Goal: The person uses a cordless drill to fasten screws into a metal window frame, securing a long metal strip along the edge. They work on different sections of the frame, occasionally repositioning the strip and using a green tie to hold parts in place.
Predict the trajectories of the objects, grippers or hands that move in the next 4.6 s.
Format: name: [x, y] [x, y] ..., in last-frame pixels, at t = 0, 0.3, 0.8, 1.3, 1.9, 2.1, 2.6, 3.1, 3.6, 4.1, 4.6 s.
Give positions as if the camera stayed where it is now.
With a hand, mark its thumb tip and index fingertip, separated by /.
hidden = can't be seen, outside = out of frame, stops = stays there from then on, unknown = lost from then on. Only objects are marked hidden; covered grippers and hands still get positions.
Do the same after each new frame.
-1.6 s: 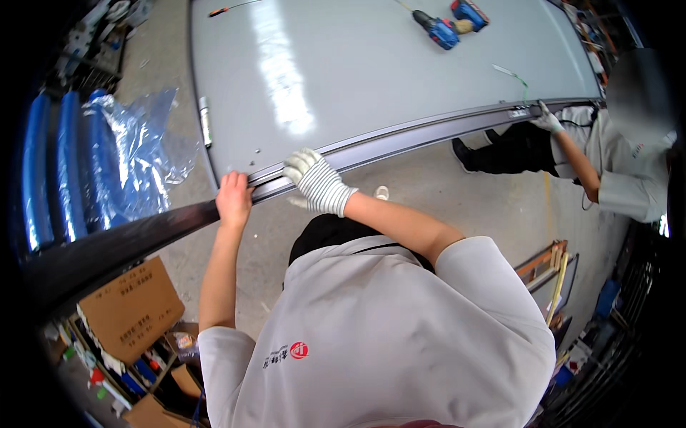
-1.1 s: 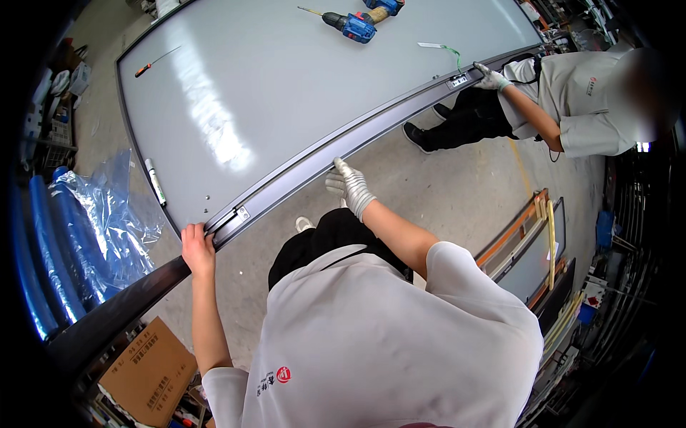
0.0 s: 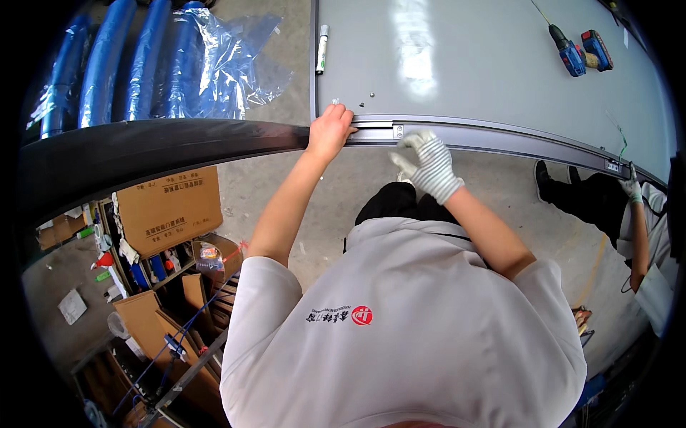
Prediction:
blue cordless drill: [578, 56] [578, 56] [578, 56] [579, 59] [614, 122] [599, 198] [454, 249] [445, 258] [393, 237] [359, 219] [354, 195]
long dark metal frame strip: [182, 146] [190, 139] [226, 131] [238, 132] [196, 144] [227, 137] [200, 132] stops
small metal screw: [361, 105] [361, 105] [361, 105] [361, 105] [361, 105] [361, 105] [361, 105] [368, 118] [375, 131] [355, 134] [359, 123]
left hand: [354, 128]/[350, 119] [355, 127]/[350, 120] [352, 128]/[347, 119] [341, 131]/[340, 119] [348, 133]/[344, 120] [352, 132]/[349, 119] [350, 129]/[347, 113] [363, 99]/[351, 95] [370, 128]/[375, 129] [354, 128]/[353, 135] [351, 128]/[354, 125]
right hand: [398, 161]/[406, 144] [414, 156]/[416, 159] [456, 115]/[460, 107] [590, 77]/[585, 54] [618, 135]/[611, 125] [581, 211]/[578, 193] [444, 264]/[447, 248] [439, 262]/[440, 252] [394, 242]/[392, 234] [367, 220]/[364, 216] [370, 192]/[363, 187]

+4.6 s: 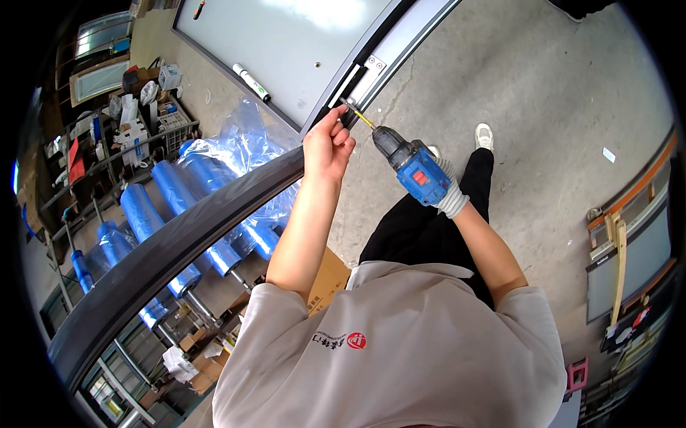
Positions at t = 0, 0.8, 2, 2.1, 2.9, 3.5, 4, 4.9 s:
blue cordless drill: [415, 169] [407, 171] [404, 174] [404, 174] [410, 168] [425, 154] [420, 161] [402, 176]
long dark metal frame strip: [188, 238] hidden [205, 237] [207, 237] [210, 246] [224, 255] stops
right hand: [426, 152]/[414, 154] [392, 187]/[390, 170] [390, 186]/[389, 175] [390, 185]/[388, 174] [392, 187]/[394, 168] [412, 169]/[414, 158] [403, 179]/[402, 164] [404, 166]/[393, 158]

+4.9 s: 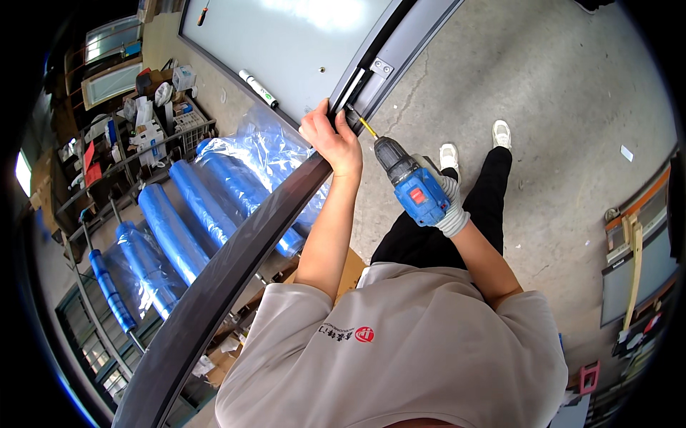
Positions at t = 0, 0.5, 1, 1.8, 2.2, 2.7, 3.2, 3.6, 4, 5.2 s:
blue cordless drill: [413, 186] [439, 164] [422, 177] [420, 176] [428, 172] [434, 162] [424, 170] [416, 176] [424, 173] [416, 177]
long dark metal frame strip: [233, 264] [231, 260] [221, 263] [218, 265] [214, 268] [210, 272] [201, 273] [203, 271] [208, 270] [201, 269]
right hand: [417, 171]/[406, 163] [426, 183]/[422, 164] [427, 161]/[408, 156] [406, 193]/[403, 177] [411, 185]/[413, 172] [422, 182]/[418, 164] [429, 166]/[416, 159] [418, 174]/[410, 159] [409, 185]/[407, 172] [402, 190]/[400, 184]

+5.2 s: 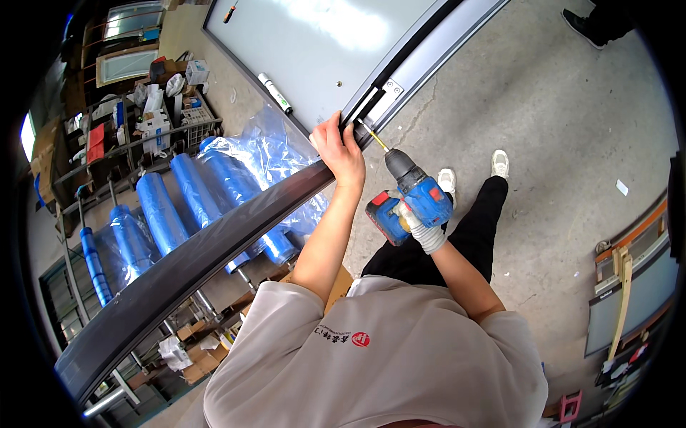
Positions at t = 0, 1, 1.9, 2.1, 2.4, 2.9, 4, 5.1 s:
blue cordless drill: [414, 195] [464, 201] [458, 209] [447, 201] [438, 188] [425, 183] [436, 183] [430, 189]
long dark metal frame strip: [198, 257] [181, 257] [181, 257] [181, 257] [181, 257] [181, 257] [203, 243] [221, 237]
small metal screw: [339, 83] hidden [370, 124] [371, 118] [371, 107] [367, 104] [370, 104] [373, 104]
left hand: [349, 127]/[338, 114] [358, 100]/[363, 100] [363, 120]/[374, 125] [364, 113]/[374, 116] [363, 105]/[373, 108] [354, 112]/[353, 108] [356, 115]/[345, 107] [357, 116]/[345, 108]
right hand: [399, 206]/[398, 200] [451, 216]/[453, 193] [479, 205]/[448, 195] [458, 195]/[444, 186] [452, 184]/[435, 178] [436, 173]/[428, 170] [428, 189]/[424, 174] [413, 196]/[414, 182]

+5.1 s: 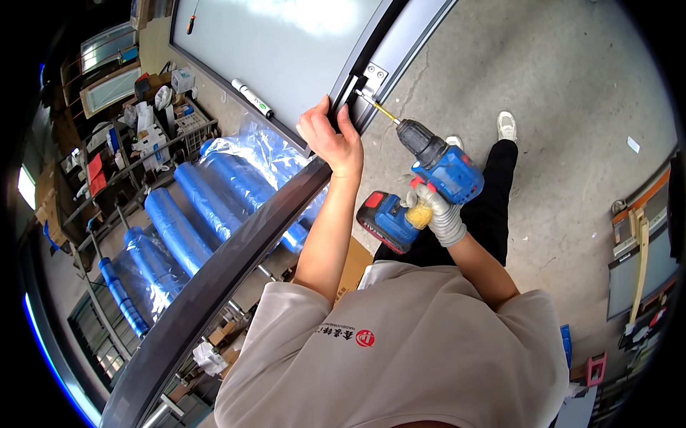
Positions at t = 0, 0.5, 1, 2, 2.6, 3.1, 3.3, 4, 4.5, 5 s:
blue cordless drill: [434, 177] [432, 180] [444, 168] [445, 165] [439, 165] [436, 162] [436, 164] [433, 169] [436, 166] [435, 158]
long dark metal frame strip: [223, 267] [229, 273] [250, 274] [255, 280] [255, 280] [246, 282] [233, 280] [240, 280] [244, 277] [231, 291]
right hand: [416, 187]/[416, 170] [451, 154]/[427, 155] [468, 171]/[433, 162] [429, 181]/[434, 152] [463, 149]/[436, 150] [459, 147]/[436, 152] [449, 150]/[430, 148] [431, 171]/[420, 160] [454, 155]/[426, 152] [447, 153]/[428, 151]

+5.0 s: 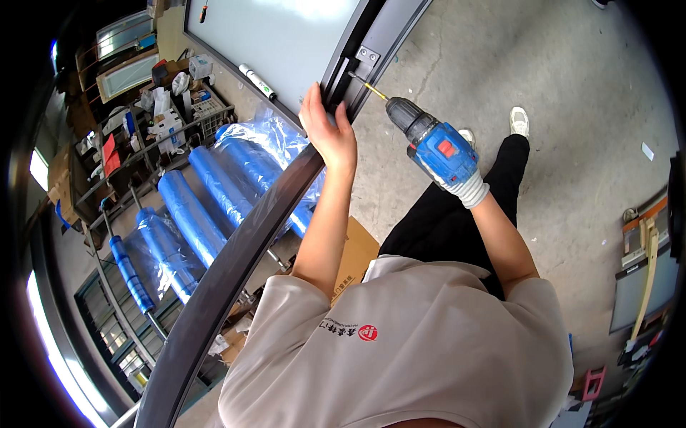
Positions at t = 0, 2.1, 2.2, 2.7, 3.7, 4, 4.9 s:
blue cordless drill: [436, 144] [410, 170] [408, 172] [415, 173] [425, 173] [423, 167] [430, 162]
long dark metal frame strip: [225, 260] [235, 253] [237, 251] [240, 249] stops
right hand: [449, 140]/[429, 136] [407, 164]/[409, 151] [407, 169]/[410, 152] [433, 162]/[413, 154] [435, 150]/[418, 160] [436, 152]/[420, 154] [451, 134]/[437, 154]

